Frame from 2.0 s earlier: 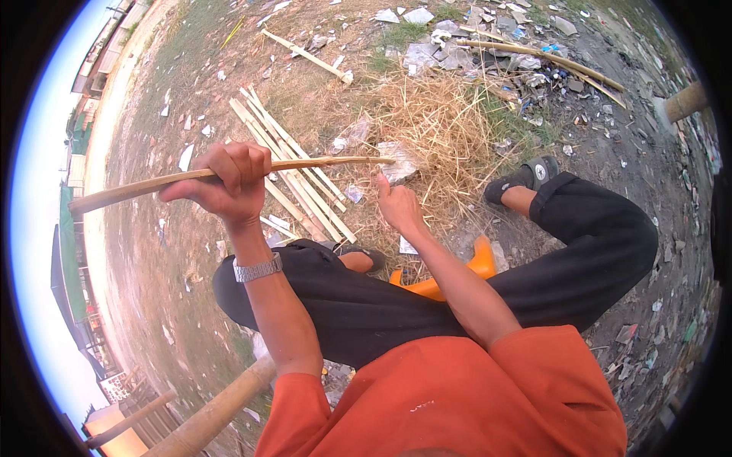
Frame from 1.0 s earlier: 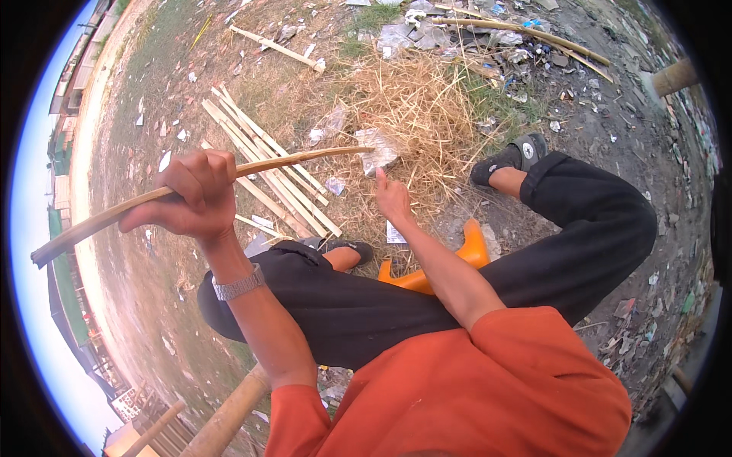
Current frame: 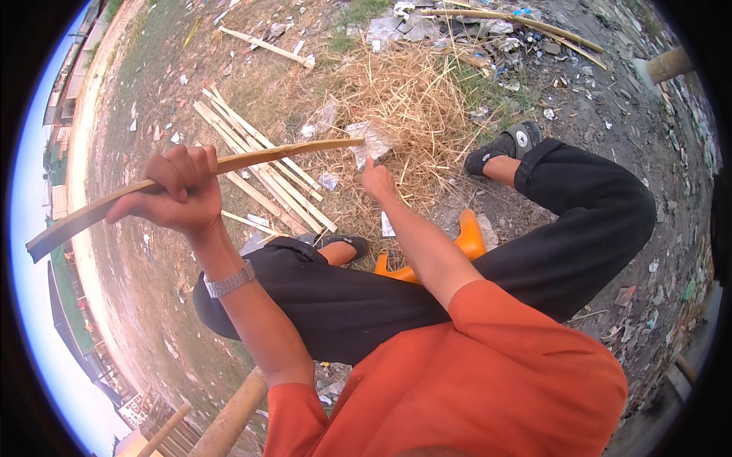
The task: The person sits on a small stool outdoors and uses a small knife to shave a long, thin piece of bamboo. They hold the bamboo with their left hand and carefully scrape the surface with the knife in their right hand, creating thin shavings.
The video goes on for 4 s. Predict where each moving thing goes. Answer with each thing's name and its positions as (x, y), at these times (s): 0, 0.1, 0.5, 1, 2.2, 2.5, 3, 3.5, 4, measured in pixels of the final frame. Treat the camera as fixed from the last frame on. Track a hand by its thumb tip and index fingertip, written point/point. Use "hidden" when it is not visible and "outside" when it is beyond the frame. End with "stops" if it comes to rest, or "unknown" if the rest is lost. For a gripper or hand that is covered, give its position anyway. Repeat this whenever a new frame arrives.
green utility knife: hidden hidden hidden (304, 145) (346, 157) (355, 155) (360, 159) (343, 156) (321, 152)
left hand: (107, 225)/(171, 195) (112, 230)/(175, 199) (107, 228)/(168, 198) (106, 243)/(167, 211) (115, 219)/(184, 188) (113, 221)/(183, 193) (110, 229)/(177, 198) (101, 218)/(165, 191) (110, 217)/(175, 188)
right hand: (369, 155)/(376, 174) (376, 159)/(383, 177) (373, 146)/(380, 168) (310, 149)/(330, 187) (347, 162)/(358, 192) (359, 158)/(368, 185) (363, 158)/(369, 181) (378, 167)/(379, 189) (332, 159)/(341, 190)

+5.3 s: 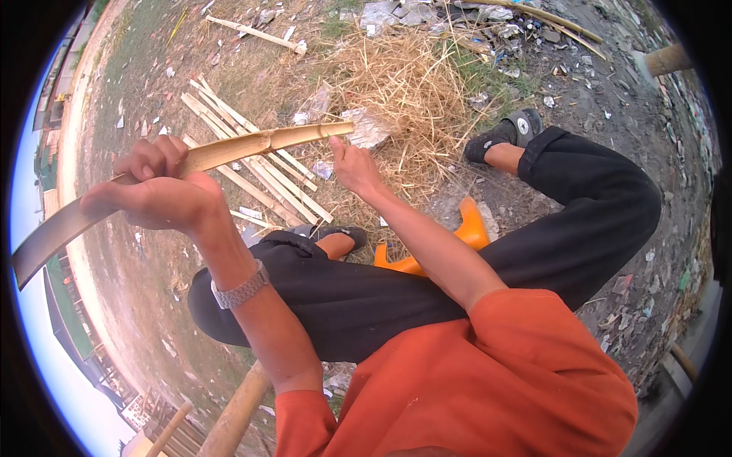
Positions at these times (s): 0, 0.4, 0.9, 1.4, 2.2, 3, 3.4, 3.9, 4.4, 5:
long bamboo strip: (210, 154) (210, 159) (213, 151) (206, 159) (208, 184) (220, 183) (232, 186) (238, 182) (237, 176) (202, 159)
green utility knife: (329, 137) (343, 138) hidden hidden hidden (349, 139) (338, 159) (350, 153) (370, 147) (397, 138)
left hand: (77, 216)/(143, 185) (78, 220)/(142, 196) (76, 205)/(142, 183) (80, 218)/(142, 191) (83, 244)/(141, 216) (94, 268)/(155, 228) (96, 283)/(166, 237) (96, 289)/(170, 237) (92, 264)/(165, 220) (89, 223)/(134, 160)
right hand: (335, 139)/(341, 166) (348, 141)/(356, 163) (364, 135)/(370, 150) (352, 138)/(360, 156) (361, 149)/(367, 168) (354, 138)/(364, 171) (353, 165)/(368, 204) (363, 159)/(375, 198) (393, 168)/(403, 188) (387, 138)/(379, 150)

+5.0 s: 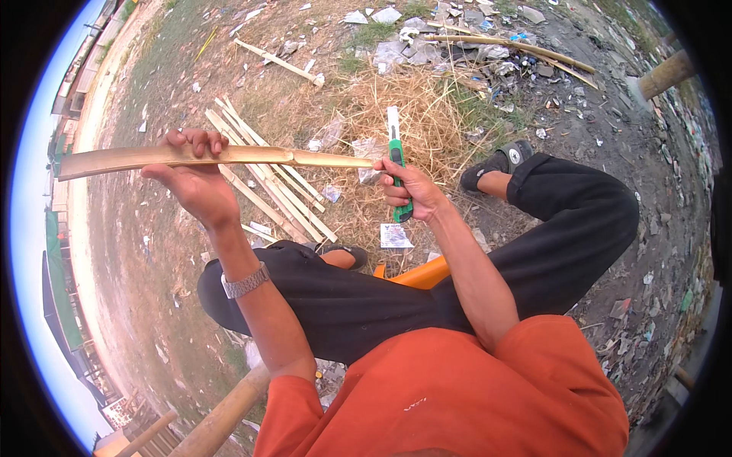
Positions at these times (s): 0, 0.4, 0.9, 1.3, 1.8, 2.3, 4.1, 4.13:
long bamboo strip: (238, 154) (238, 148) (246, 155) (252, 165) (273, 160) (264, 164) (267, 179) (268, 179)
green utility knife: (397, 160) (401, 157) (344, 169) (331, 171) (337, 169) (329, 170) (328, 177) (329, 179)
left hand: (137, 178)/(184, 142) (162, 148)/(175, 138) (171, 143)/(175, 137) (157, 176)/(181, 163) (166, 170)/(201, 153) (160, 175)/(195, 155) (163, 205)/(208, 192) (163, 207)/(209, 194)
right hand: (388, 160)/(381, 170) (393, 164)/(385, 168) (356, 171)/(355, 194) (339, 174)/(349, 201) (346, 171)/(354, 207) (339, 177)/(346, 201) (339, 182)/(347, 209) (339, 182)/(347, 210)

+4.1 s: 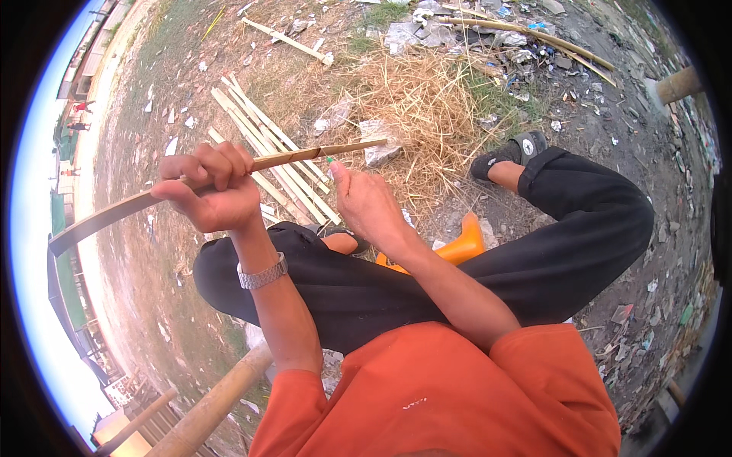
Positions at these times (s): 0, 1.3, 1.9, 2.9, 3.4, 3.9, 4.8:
long bamboo strip: (261, 162) (266, 157) (268, 159) (273, 152) (265, 154) (266, 143) (239, 166)
green utility knife: (331, 161) (368, 142) (360, 162) (371, 158) hidden hidden hidden
left hand: (150, 195)/(198, 178) (144, 190)/(198, 169) (153, 180)/(204, 170) (156, 168)/(207, 164) (148, 172)/(197, 164) (145, 168)/(194, 160) (153, 179)/(196, 175)
right hand: (341, 165)/(349, 194) (377, 154)/(386, 184) (364, 165)/(369, 193) (376, 159)/(381, 183) (388, 158)/(392, 177) (405, 158)/(409, 174) (357, 162)/(366, 184)

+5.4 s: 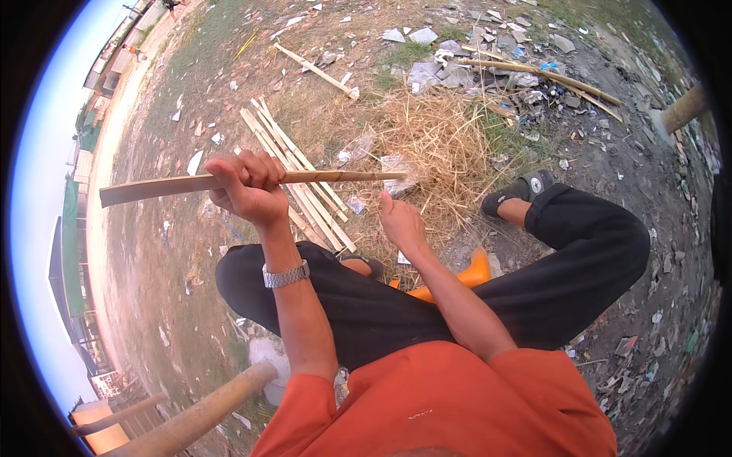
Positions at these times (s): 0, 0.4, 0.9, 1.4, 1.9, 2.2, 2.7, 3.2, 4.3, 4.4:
green utility knife: hidden hidden hidden (391, 189) hidden hidden hidden (368, 188) (387, 183) hidden
left hand: (206, 169)/(241, 177) (211, 169)/(245, 178) (213, 171)/(244, 181) (202, 167)/(238, 177) (190, 167)/(228, 182) (190, 168)/(228, 182) (185, 165)/(223, 180) (186, 169)/(219, 195) (198, 154)/(229, 189) (203, 155)/(233, 190)
right hand: (384, 194)/(388, 217) (387, 193)/(392, 214) (390, 191)/(395, 212) (392, 193)/(396, 214) (399, 190)/(402, 209) (406, 193)/(410, 210) (419, 192)/(426, 208) (374, 179)/(385, 217) (390, 185)/(397, 212) (399, 185)/(405, 210)

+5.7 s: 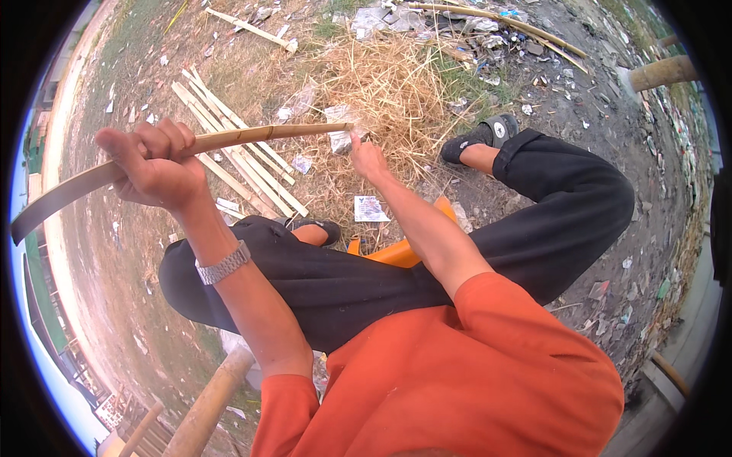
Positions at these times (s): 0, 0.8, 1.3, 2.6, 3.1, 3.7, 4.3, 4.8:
long bamboo strip: (210, 142) (198, 152) (204, 158) (214, 149) (216, 143) (219, 139) (222, 132) (203, 150)
green utility knife: hidden (313, 138) (321, 142) (334, 145) (347, 143) (357, 140) (365, 137) (321, 139)
left hand: (97, 139)/(142, 172) (100, 148)/(134, 179) (106, 153)/(142, 187) (111, 138)/(145, 172) (108, 133)/(147, 170) (100, 134)/(145, 165) (103, 124)/(147, 159) (100, 140)/(138, 171)
right hand: (355, 133)/(363, 155) (324, 138)/(331, 160) (329, 147)/(340, 163) (338, 147)/(345, 159) (345, 143)/(350, 160) (355, 136)/(361, 153) (367, 141)/(376, 155) (324, 139)/(336, 168)

